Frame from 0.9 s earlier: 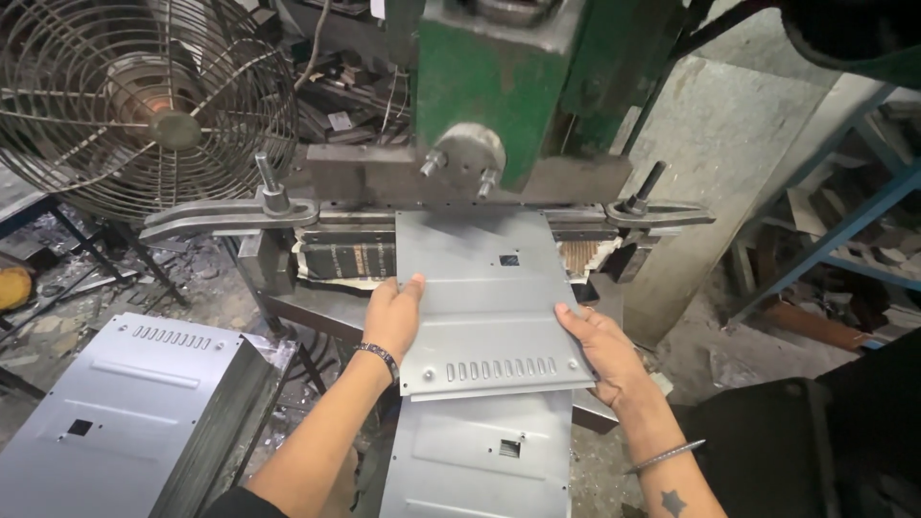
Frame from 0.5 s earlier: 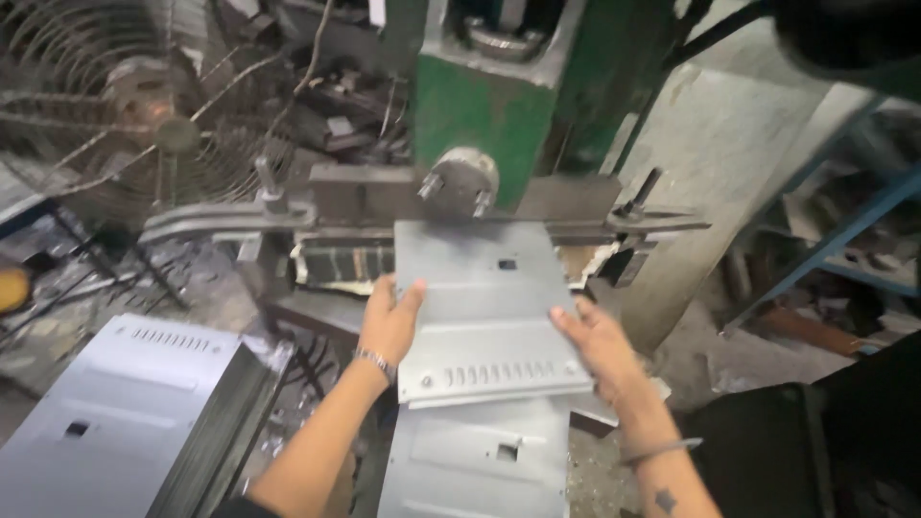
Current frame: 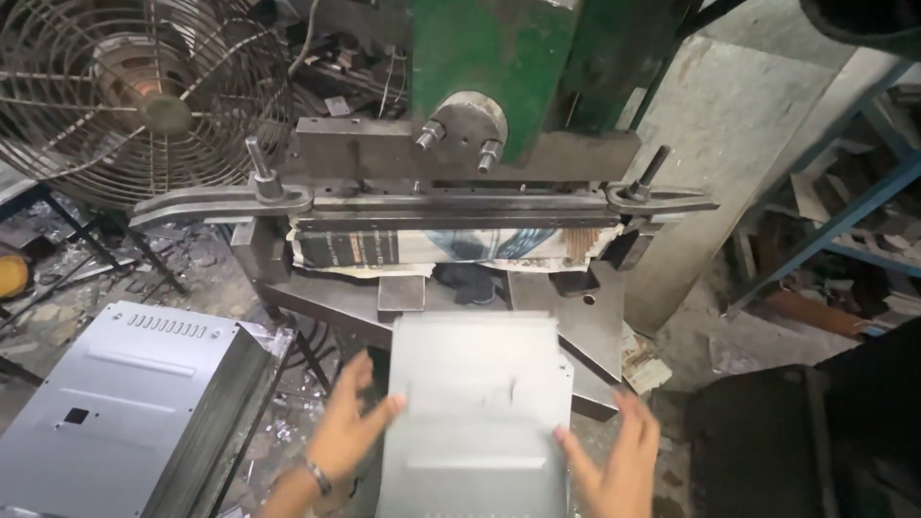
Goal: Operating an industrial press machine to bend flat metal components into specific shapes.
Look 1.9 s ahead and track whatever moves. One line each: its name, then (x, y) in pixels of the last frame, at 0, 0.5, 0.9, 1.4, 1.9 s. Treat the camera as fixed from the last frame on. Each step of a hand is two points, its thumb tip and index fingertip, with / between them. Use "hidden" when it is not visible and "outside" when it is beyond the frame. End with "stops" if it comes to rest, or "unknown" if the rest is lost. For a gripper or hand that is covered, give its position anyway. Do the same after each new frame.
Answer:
grey sheet metal panel with vent slots and square hole: (475, 420) (477, 451) stops
left hand: (406, 404)/(382, 363) (427, 409)/(403, 390) (430, 402)/(417, 402) (429, 398)/(406, 415) (421, 391)/(411, 408)
right hand: (553, 440)/(590, 410) (554, 472)/(556, 462) (555, 473)/(550, 472) (538, 433)/(536, 451) (539, 424)/(534, 439)

